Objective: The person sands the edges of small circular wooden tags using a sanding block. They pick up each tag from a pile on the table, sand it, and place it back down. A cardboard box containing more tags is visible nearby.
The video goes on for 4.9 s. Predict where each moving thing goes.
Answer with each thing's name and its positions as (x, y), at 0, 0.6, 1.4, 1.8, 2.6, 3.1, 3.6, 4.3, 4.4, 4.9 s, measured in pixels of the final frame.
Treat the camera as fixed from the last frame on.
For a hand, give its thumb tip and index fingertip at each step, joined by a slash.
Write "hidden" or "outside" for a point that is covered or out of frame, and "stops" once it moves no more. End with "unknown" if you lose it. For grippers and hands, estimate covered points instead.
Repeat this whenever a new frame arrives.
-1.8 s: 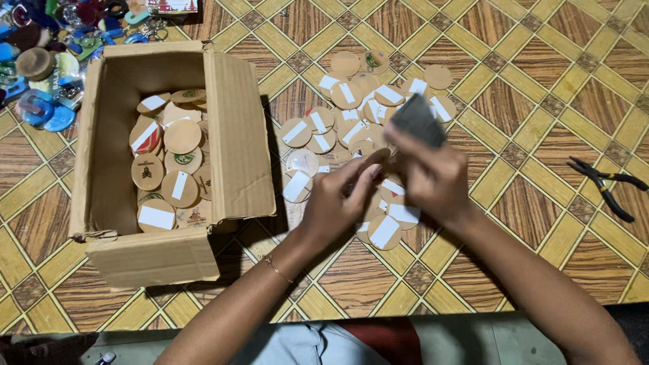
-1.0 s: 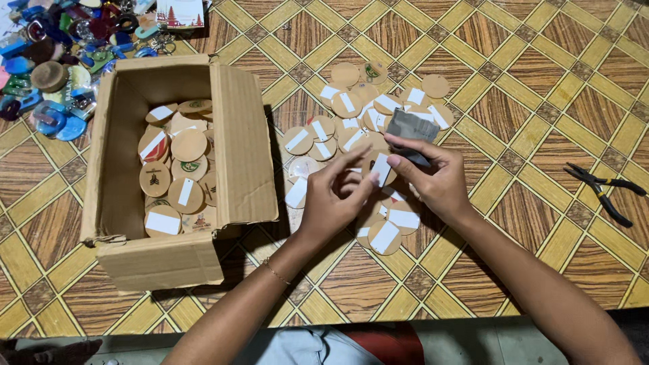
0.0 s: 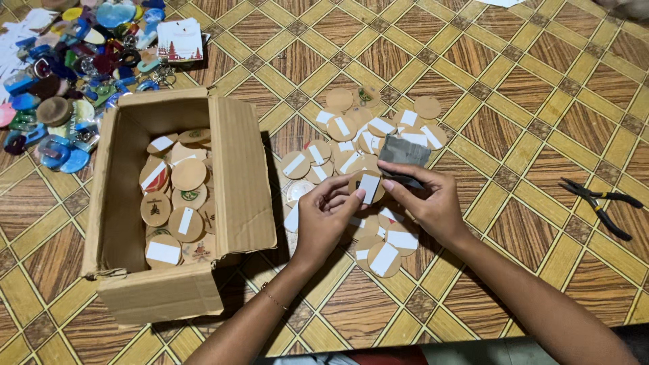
dark gray folded sandpaper: (404, 158) (401, 161) (399, 162) (401, 164) (404, 170) (402, 175) (400, 166) (387, 183) (384, 187) (397, 170)
round wooden tag with white label: (367, 188) (365, 191) (364, 191) (365, 191) (363, 199) (364, 194) (358, 193) (359, 205) stops
left hand: (361, 193)/(356, 174) (363, 194)/(356, 176) (365, 194)/(359, 175) (367, 194)/(361, 176) (362, 203)/(371, 184) (362, 191)/(361, 173) (369, 191)/(372, 185) (366, 201)/(377, 191) (366, 204)/(378, 193) (373, 203)/(380, 195)
right hand: (383, 185)/(382, 164) (381, 185)/(378, 163) (381, 188)/(377, 166) (383, 188)/(379, 167) (390, 198)/(385, 185) (394, 198)/(381, 190) (391, 193)/(377, 181) (387, 200)/(361, 193) (384, 204)/(355, 195) (397, 190)/(374, 184)

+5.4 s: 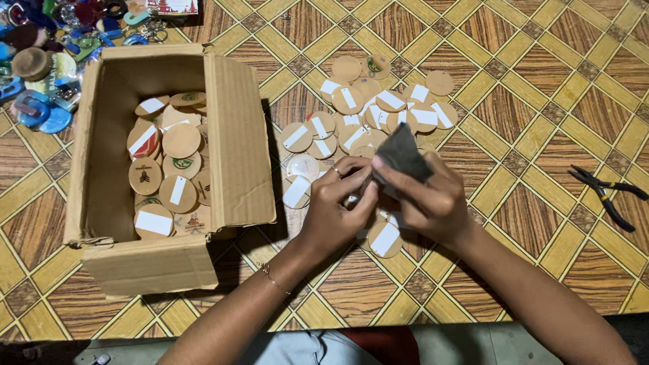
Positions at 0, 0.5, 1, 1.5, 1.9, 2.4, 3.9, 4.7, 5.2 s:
dark gray folded sandpaper: (402, 155) (395, 169) (404, 159) (390, 178) (398, 170) (397, 160) (409, 148) (401, 164) (403, 159)
round wooden tag with white label: (365, 181) (361, 191) (368, 187) (361, 196) (365, 190) (352, 167) (363, 172) (366, 195) (368, 193)
left hand: (375, 181)/(384, 166) (373, 183)/(385, 173) (379, 185)/(391, 173) (373, 191)/(382, 191) (377, 191)/(386, 191) (365, 165)/(372, 174) (376, 180)/(374, 198) (375, 193)/(375, 206) (378, 198)/(372, 213)
right hand: (394, 178)/(375, 171) (389, 188)/(365, 180) (400, 183)/(373, 171) (387, 198)/(388, 202) (391, 179)/(368, 174) (396, 179)/(372, 177) (393, 177)/(380, 164) (391, 184)/(373, 180) (397, 174)/(371, 173)

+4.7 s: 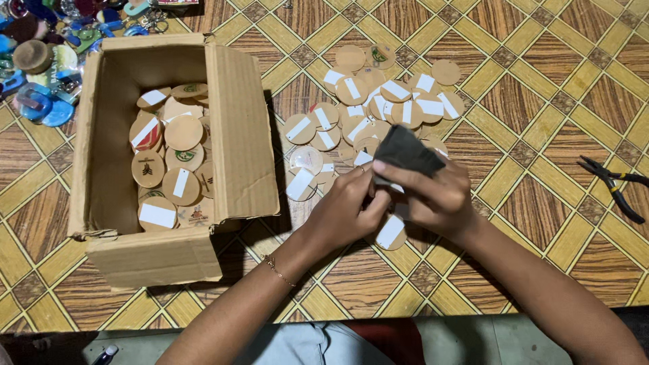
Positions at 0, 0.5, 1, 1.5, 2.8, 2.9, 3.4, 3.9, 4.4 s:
dark gray folded sandpaper: (408, 155) (410, 151) (418, 141) (410, 144) (435, 110) (440, 111) (401, 138) (397, 144) (457, 118)
round wooden tag with white label: (371, 188) (373, 186) (378, 181) (375, 180) (196, 131) stops
left hand: (381, 185)/(381, 199) (384, 191)/(377, 205) (389, 186)/(383, 203) (384, 185)/(387, 199) (198, 119)/(209, 96) (280, 138)/(296, 116) (388, 153)/(377, 126) (376, 153)/(373, 131) (376, 173)/(376, 154)
right hand: (397, 176)/(380, 172) (403, 166)/(377, 165) (410, 167)/(389, 163) (410, 168)/(388, 163) (423, 135)/(410, 123) (423, 131)/(412, 120) (393, 159)/(396, 126) (405, 149)/(404, 133) (458, 115)/(453, 104)

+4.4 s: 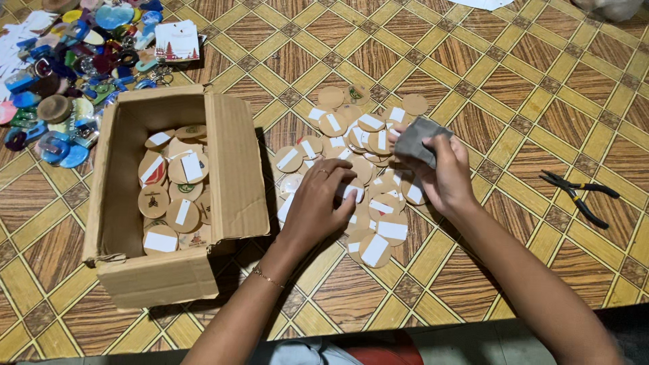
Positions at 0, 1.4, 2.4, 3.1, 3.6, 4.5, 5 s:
dark gray folded sandpaper: (421, 142) (411, 150) (367, 186) (378, 178) (377, 178) (359, 194) (359, 203)
round wooden tag with green logo: hidden (350, 166) (338, 177) (331, 175) (340, 177) (330, 191) (328, 195)
left hand: (356, 194)/(355, 177) (336, 157)/(348, 156) (333, 175)/(337, 165) (327, 173)/(332, 162) (338, 173)/(346, 164) (327, 172)/(346, 167) (326, 174)/(344, 174)
right hand: (421, 139)/(417, 130) (415, 148)/(401, 140) (367, 209)/(346, 178) (384, 164)/(382, 166) (375, 188)/(371, 179) (356, 217)/(337, 190) (353, 223)/(334, 199)

